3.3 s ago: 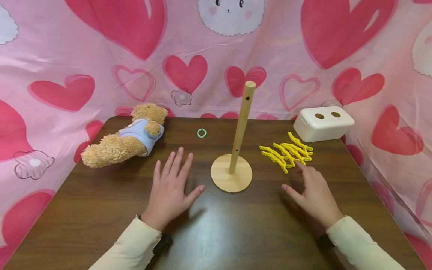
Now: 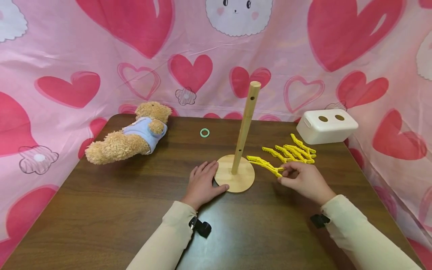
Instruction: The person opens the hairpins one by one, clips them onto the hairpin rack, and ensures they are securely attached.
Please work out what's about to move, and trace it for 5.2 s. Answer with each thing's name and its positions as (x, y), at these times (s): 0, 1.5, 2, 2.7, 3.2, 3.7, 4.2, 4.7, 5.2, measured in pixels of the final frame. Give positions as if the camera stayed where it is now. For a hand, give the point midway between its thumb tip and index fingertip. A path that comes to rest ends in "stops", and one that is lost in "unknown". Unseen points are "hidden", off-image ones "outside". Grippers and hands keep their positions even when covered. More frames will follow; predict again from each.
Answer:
yellow hair clip: (265, 164) (256, 163) (248, 158) (242, 159) stops
right hand: (282, 177) (269, 174) (263, 168) (255, 166) (255, 164) (260, 164) (268, 166) (275, 168) (285, 166)

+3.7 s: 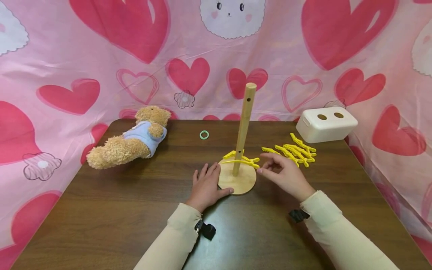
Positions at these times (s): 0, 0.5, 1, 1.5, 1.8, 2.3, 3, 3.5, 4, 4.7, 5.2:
yellow hair clip: (273, 151) (273, 151) (273, 151) (273, 151) (274, 155) (273, 156) (272, 157) (268, 157) (265, 158) (267, 155) (260, 157)
right hand: (259, 164) (267, 166) (275, 168) (285, 166) (284, 167) (285, 167) (285, 168) (283, 167) (282, 169) (286, 168) (280, 171)

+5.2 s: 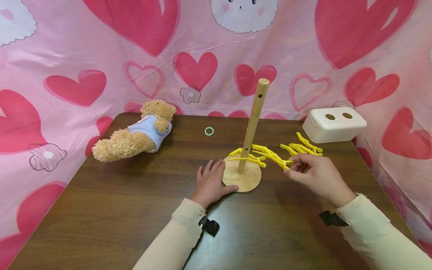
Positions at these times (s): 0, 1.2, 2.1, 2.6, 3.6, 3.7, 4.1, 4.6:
yellow hair clip: (272, 155) (268, 155) (262, 150) (260, 149) (257, 148) (257, 148) (256, 147) (253, 149)
right hand: (288, 170) (284, 169) (277, 163) (276, 161) (272, 160) (272, 159) (271, 157) (267, 157)

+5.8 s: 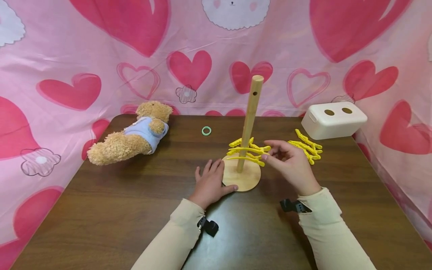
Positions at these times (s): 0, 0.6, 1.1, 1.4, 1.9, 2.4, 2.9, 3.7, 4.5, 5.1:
right hand: (264, 150) (263, 152) (263, 154) (261, 153) (262, 151) (261, 151) (262, 153) (268, 156) (292, 150) (300, 156)

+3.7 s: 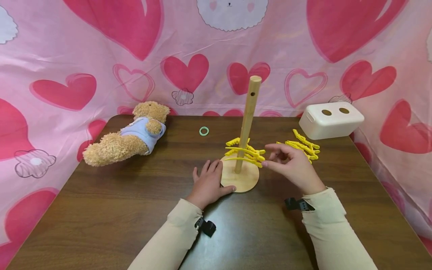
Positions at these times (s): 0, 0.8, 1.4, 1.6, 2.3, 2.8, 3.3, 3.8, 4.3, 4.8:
yellow hair clip: (287, 148) (287, 148) (287, 148) (290, 150) (282, 155) (281, 156) (277, 154) (278, 145) (277, 141) (271, 143)
right hand: (264, 156) (289, 150) (297, 156) (296, 158) (292, 159) (292, 164) (289, 154) (291, 146) stops

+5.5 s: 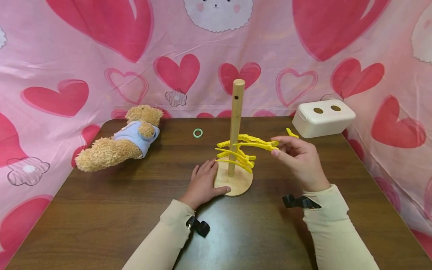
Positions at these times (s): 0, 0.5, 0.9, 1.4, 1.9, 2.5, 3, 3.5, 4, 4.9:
yellow hair clip: (257, 143) (248, 143) (241, 145) stops
right hand: (273, 145) (265, 147) (256, 149) (256, 149) (263, 147) (283, 143) (295, 142) (305, 148) (304, 158) (301, 143)

